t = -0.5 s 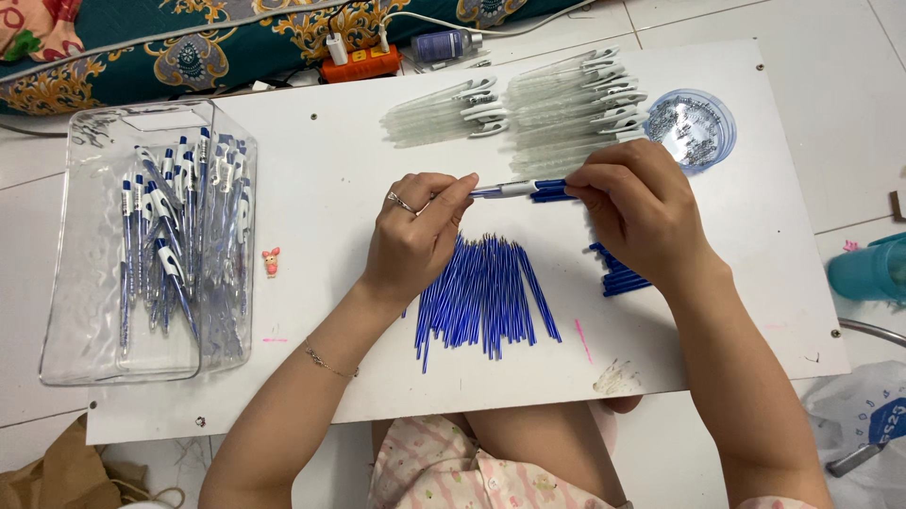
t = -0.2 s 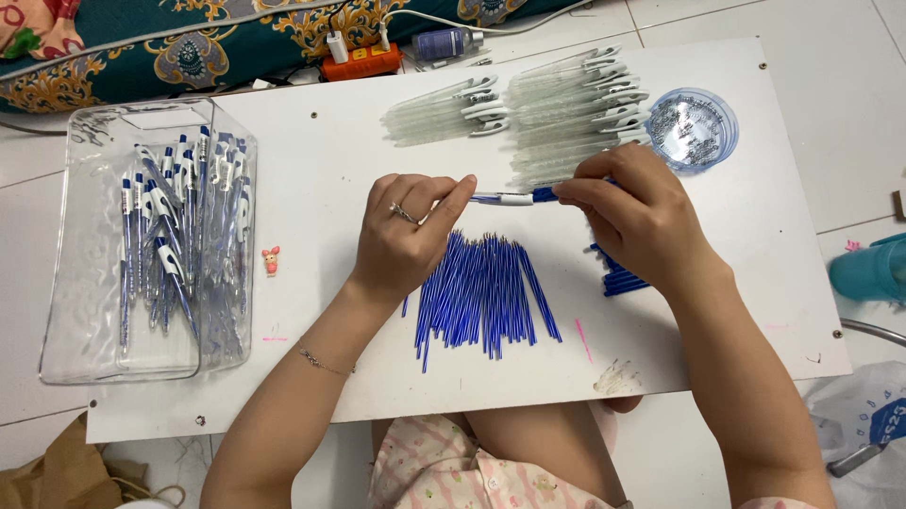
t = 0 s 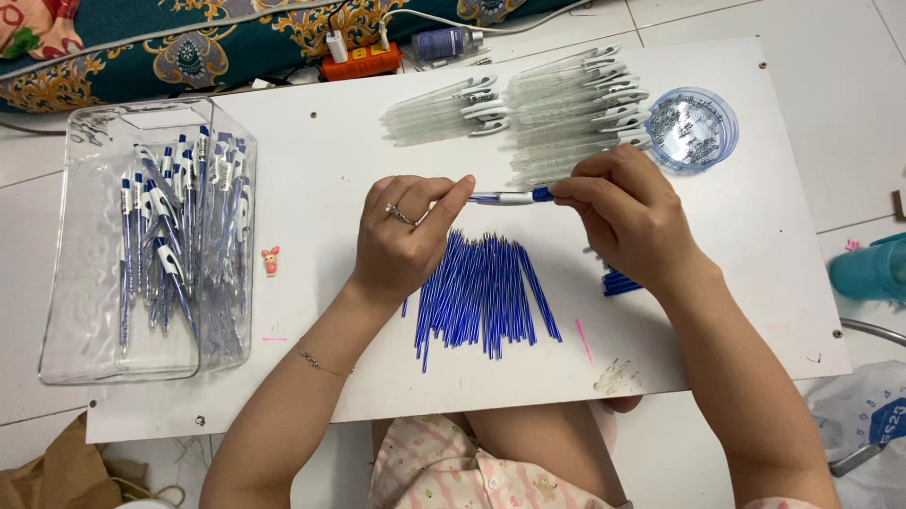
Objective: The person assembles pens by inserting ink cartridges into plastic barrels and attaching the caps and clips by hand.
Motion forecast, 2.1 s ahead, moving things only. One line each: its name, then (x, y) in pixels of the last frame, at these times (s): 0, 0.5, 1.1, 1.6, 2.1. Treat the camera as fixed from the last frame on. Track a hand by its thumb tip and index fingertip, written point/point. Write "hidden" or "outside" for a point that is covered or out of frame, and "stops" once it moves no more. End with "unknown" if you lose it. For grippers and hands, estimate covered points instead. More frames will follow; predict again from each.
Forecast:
clear pen with white clip and blue top: (487, 198) (492, 212) (484, 199) (486, 214) (257, 89)
left hand: (447, 194)/(471, 181) (465, 203)/(482, 199) (441, 195)/(466, 183) (461, 202)/(482, 197) (251, 174)/(227, 111)
right hand: (559, 182)/(558, 188) (555, 195)/(535, 194) (558, 194)/(558, 195) (544, 205)/(546, 213) (556, 194)/(550, 185)

